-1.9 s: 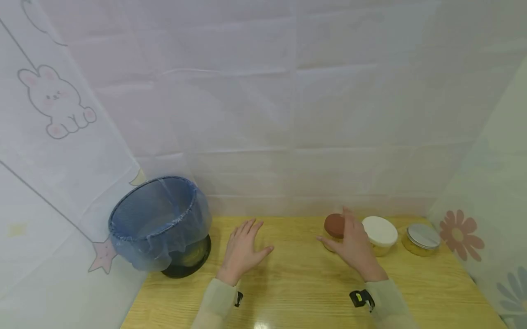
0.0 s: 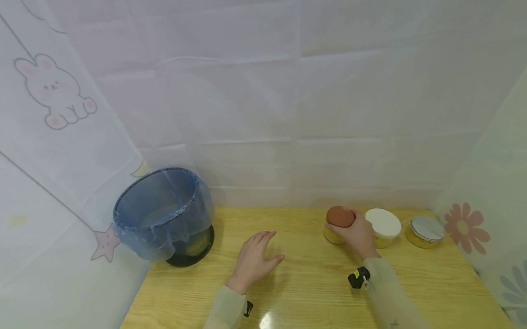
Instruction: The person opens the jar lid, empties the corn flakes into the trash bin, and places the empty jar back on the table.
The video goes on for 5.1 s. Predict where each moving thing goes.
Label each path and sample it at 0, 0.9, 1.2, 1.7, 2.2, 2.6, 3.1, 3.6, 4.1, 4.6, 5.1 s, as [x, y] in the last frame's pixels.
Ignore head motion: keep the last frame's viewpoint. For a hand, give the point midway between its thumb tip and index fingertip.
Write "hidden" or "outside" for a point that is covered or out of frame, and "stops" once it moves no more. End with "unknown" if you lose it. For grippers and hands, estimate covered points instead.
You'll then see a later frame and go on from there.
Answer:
clear plastic jar: [337, 230] [324, 230] [316, 234] [301, 243] [293, 254] [293, 256] [294, 256] [293, 257] [295, 264] [290, 260] [289, 261]
reddish-brown jar lid: [341, 217] [326, 214] [319, 217] [304, 225] [295, 236] [295, 238] [298, 239] [297, 239] [300, 245] [291, 241] [290, 241]
left hand: [285, 245] [291, 246] [296, 246] [304, 244] [307, 245] [307, 245] [309, 247] [309, 248] [315, 257] [307, 253] [305, 251]
right hand: [344, 219] [329, 216] [320, 220] [305, 228] [294, 239] [291, 240] [293, 239] [293, 239] [296, 247] [311, 239] [302, 243]

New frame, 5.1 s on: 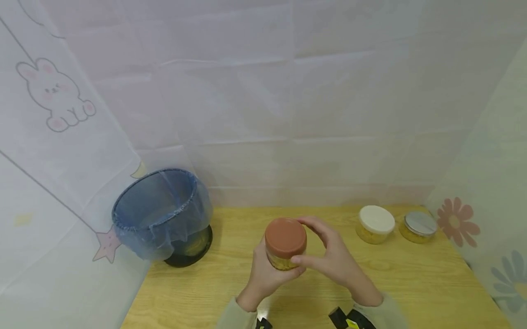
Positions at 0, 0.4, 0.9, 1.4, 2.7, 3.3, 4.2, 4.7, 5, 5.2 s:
reddish-brown jar lid: [286, 237] [291, 239] [288, 237] [287, 237] [289, 239] [296, 243] [292, 240] [293, 241] [293, 240] [294, 237]
left hand: [301, 246] [307, 250] [302, 248] [302, 248] [304, 249] [309, 255] [305, 252] stops
right hand: [298, 238] [288, 242] [300, 237] [302, 237] [307, 238] [292, 246] [309, 240] [297, 244] [296, 242] [297, 238]

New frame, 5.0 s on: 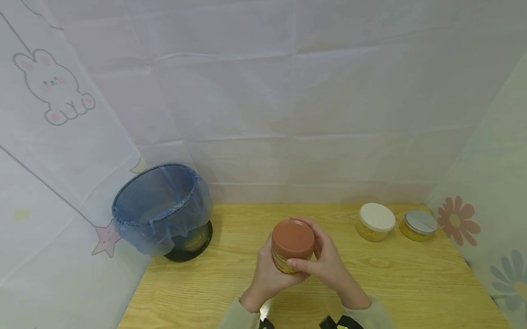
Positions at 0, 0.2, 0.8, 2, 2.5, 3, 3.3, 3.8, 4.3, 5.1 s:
clear plastic jar: [290, 259] [290, 257] [288, 252] [250, 247] [215, 247] [174, 243] [147, 237] [130, 224] [124, 216] [122, 206]
reddish-brown jar lid: [293, 238] [295, 234] [314, 228] [323, 228] [322, 229] [323, 231] [330, 229] [323, 232] [325, 236] [328, 237]
left hand: [306, 249] [305, 249] [303, 252] [264, 248] [230, 248] [187, 244] [161, 236] [141, 224] [132, 216] [128, 207]
right hand: [296, 240] [298, 236] [316, 227] [325, 228] [326, 229] [330, 233] [337, 231] [328, 231] [330, 236] [334, 236]

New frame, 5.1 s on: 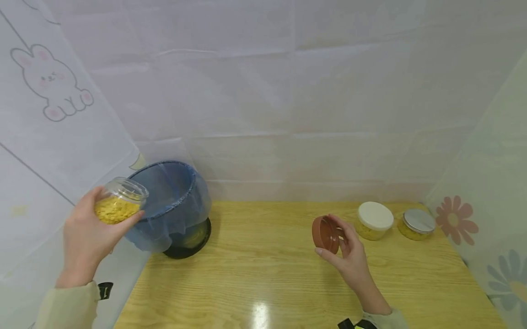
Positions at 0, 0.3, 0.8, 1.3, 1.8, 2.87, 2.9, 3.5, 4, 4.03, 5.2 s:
clear plastic jar: [120, 202] [124, 203] [125, 204] [126, 205] [128, 204] [130, 203] [130, 203] [128, 204] [130, 204] stops

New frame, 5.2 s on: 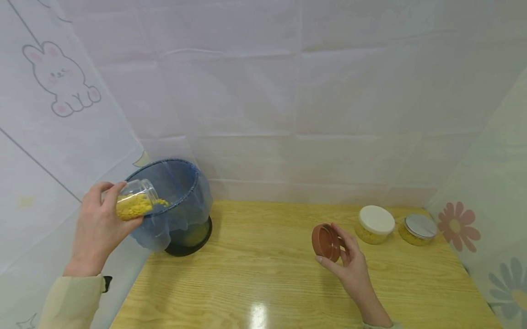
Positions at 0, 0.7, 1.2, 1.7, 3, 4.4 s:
clear plastic jar: [136, 199] [137, 198] [139, 198] [140, 199] [144, 199] [148, 198]
left hand: [135, 205] [136, 203] [136, 204] [138, 204] [142, 204] [145, 199]

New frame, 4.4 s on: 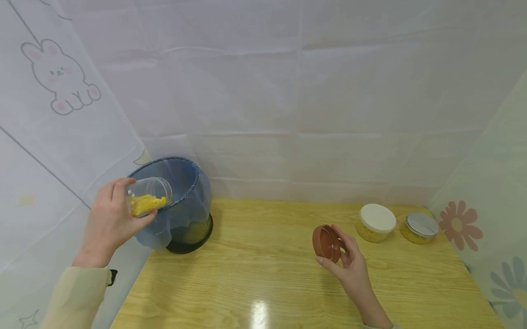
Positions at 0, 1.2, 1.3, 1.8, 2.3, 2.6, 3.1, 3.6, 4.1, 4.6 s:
clear plastic jar: [148, 196] [153, 194] [152, 194] [153, 193] [153, 191] [154, 189] [156, 190] [158, 185] [152, 181] [153, 182]
left hand: [146, 197] [150, 191] [150, 191] [153, 188] [152, 186] [154, 182] [157, 182] [156, 177] [152, 171] [154, 172]

